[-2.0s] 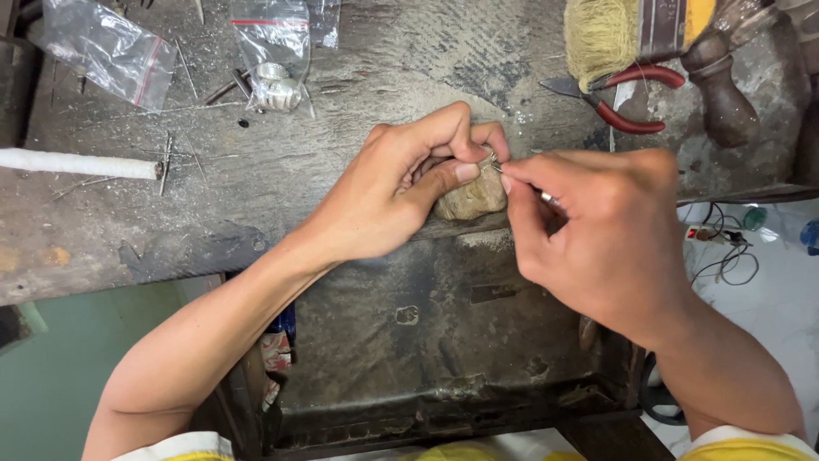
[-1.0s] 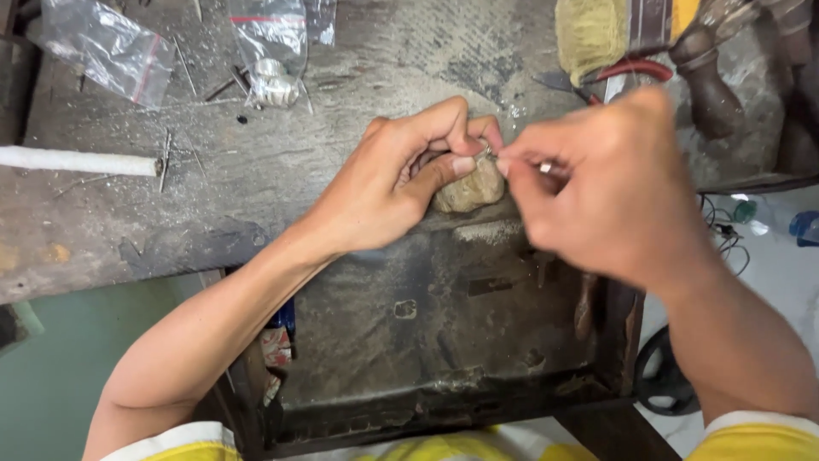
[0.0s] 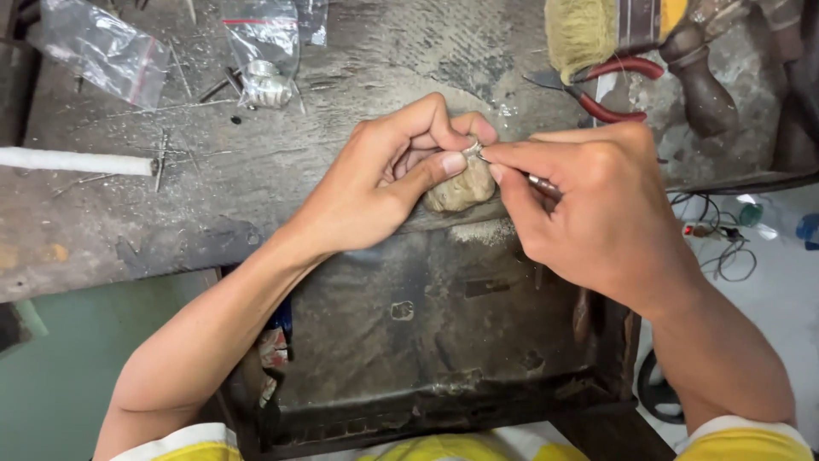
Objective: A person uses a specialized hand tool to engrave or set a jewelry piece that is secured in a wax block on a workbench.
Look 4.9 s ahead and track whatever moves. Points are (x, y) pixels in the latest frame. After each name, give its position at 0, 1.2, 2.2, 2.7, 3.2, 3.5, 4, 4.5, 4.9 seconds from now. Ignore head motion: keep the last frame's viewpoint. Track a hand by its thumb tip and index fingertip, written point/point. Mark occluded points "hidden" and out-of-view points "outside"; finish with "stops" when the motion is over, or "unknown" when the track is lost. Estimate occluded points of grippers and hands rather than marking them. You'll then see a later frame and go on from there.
graver with round wooden handle: (540, 184) (534, 183) (535, 175) (526, 172) (540, 178) (543, 185) (540, 185) (534, 179) (537, 173)
left hand: (463, 155)/(446, 165) (455, 152)/(438, 162) (457, 153)/(433, 162) (454, 154)/(428, 162) (459, 150)/(448, 157) (457, 148)/(450, 155) (455, 150)/(448, 157) (456, 150)/(429, 157) (458, 149)/(431, 157)
right hand: (500, 161)/(481, 158) (500, 168)/(491, 175) (500, 151)/(501, 190) (505, 158)/(505, 211) (503, 166)/(482, 160) (503, 165)/(485, 156) (500, 162)/(483, 156) (500, 161)/(491, 171) (497, 156)/(495, 179)

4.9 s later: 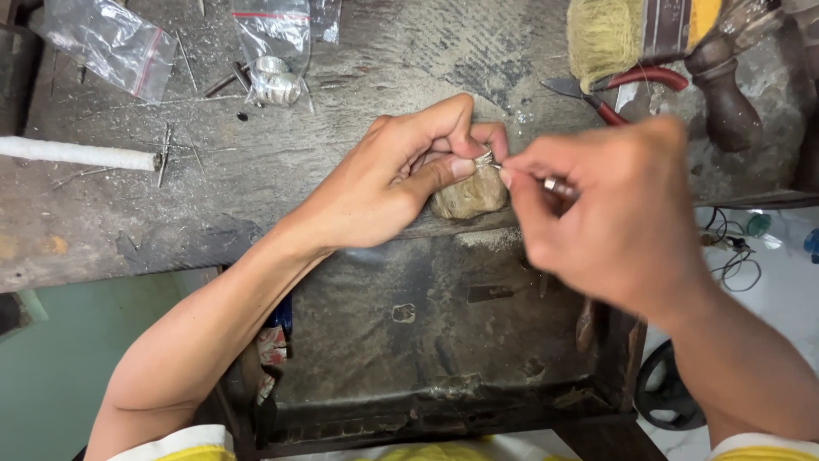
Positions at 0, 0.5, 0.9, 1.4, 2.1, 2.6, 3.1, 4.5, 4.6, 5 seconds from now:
graver with round wooden handle: (554, 186) (546, 194) (553, 179) (553, 200) (551, 201) (549, 202) (555, 184) (548, 186) (553, 192) (554, 201)
left hand: (473, 158)/(446, 166) (473, 162)/(446, 168) (472, 160)/(445, 169) (475, 166)/(466, 169) (473, 159)/(461, 163) (474, 158)/(455, 169) (470, 164)/(451, 173) (474, 164)/(453, 171) (473, 161)/(457, 168) (472, 158)/(466, 163)
right hand: (512, 166)/(509, 190) (518, 158)/(503, 192) (512, 161)/(515, 192) (518, 179)/(497, 164) (514, 173)/(499, 171) (513, 170)/(495, 170) (510, 169)/(494, 182) (519, 170)/(540, 196) (517, 176)/(496, 169) (519, 173)/(500, 167)

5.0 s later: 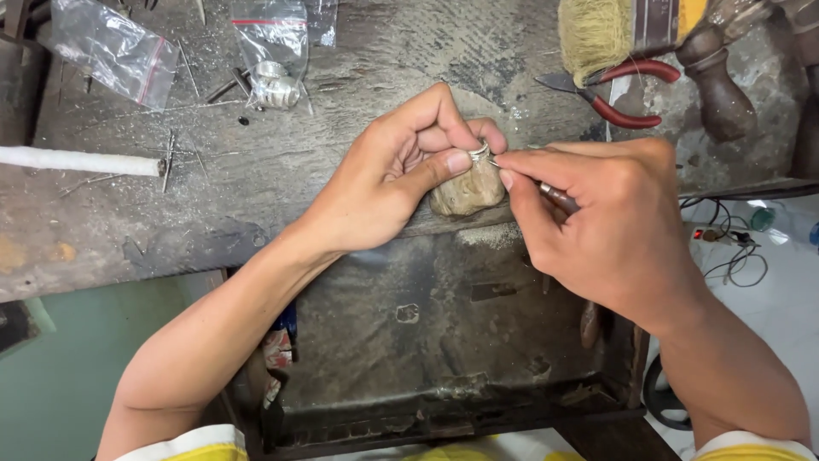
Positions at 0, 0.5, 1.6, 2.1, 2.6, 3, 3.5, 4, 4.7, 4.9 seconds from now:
graver with round wooden handle: (550, 192) (546, 191) (530, 198) (539, 170) (547, 183) (553, 194) stops
left hand: (468, 151)/(462, 157) (467, 152)/(453, 160) (464, 155)/(436, 163) (462, 155)/(436, 163) (466, 157)/(440, 167) (467, 153)/(454, 162) (465, 150)/(464, 154) (466, 150)/(465, 149) (467, 153)/(456, 161) (468, 155)/(456, 164)
right hand: (515, 166)/(496, 161) (511, 166)/(495, 163) (510, 161)/(541, 208) (508, 159)/(518, 203) (510, 162)/(516, 206) (516, 174)/(497, 163) (514, 172)/(497, 164) (510, 168)/(491, 158) (510, 164)/(494, 163) (509, 165)/(495, 163)

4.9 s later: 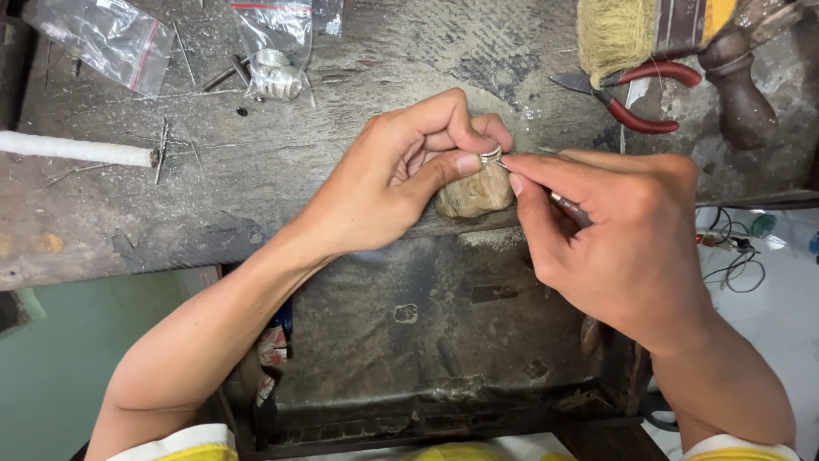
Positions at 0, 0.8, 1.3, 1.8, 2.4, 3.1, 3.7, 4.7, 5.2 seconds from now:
silver ring: (490, 155) (488, 159) (488, 161) (488, 159) (490, 156) (490, 151) (491, 150) (484, 142) (478, 141)
graver with round wooden handle: (561, 200) (559, 186) (558, 191) (551, 204) (543, 193) (569, 206) (582, 191) (507, 26) (508, 18)
left hand: (478, 156)/(466, 166) (477, 159)/(461, 171) (473, 155)/(459, 166) (474, 154)/(457, 162) (476, 155)/(460, 165) (480, 149)/(486, 146) (483, 150)/(490, 141) (486, 164)/(485, 107) (488, 164)/(477, 100)
right hand: (521, 168)/(506, 166) (519, 170)/(512, 196) (521, 163)/(511, 177) (517, 165)/(511, 181) (522, 159)/(570, 221) (527, 177)/(514, 164) (543, 163)/(533, 149) (548, 34)/(535, 5) (590, 150)/(568, 131)

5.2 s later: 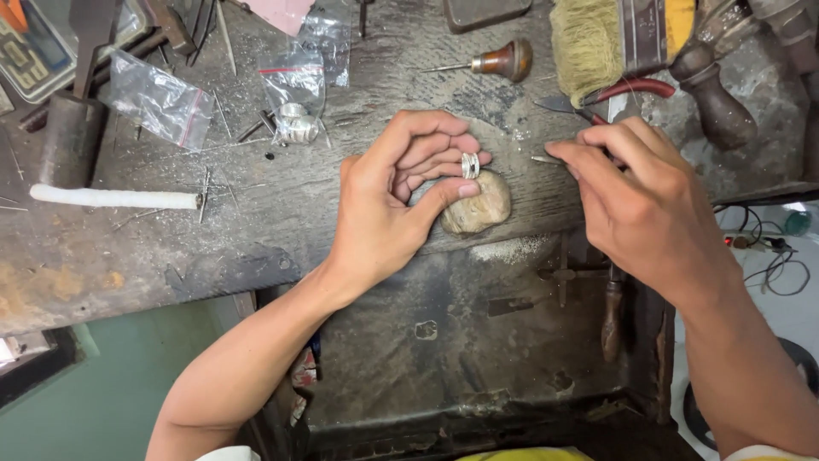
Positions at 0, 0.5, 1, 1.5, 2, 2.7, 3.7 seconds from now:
silver ring: (470, 165) (468, 154) (464, 152) (490, 168) (510, 181) stops
thin metal needle file: (612, 164) (593, 145) (584, 168) (601, 199) (607, 237) (588, 237) (577, 244)
left hand: (481, 184)/(464, 131) (473, 175)/(473, 145) (470, 171)/(467, 130) (495, 188)/(495, 146) (519, 193)/(520, 176) (513, 200)/(517, 181) (515, 197)/(517, 183)
right hand: (578, 164)/(555, 149) (575, 161)/(547, 134) (565, 165)/(538, 147) (577, 170)/(562, 154) (572, 197)/(553, 184) (569, 195)/(542, 186) (557, 196)/(528, 186)

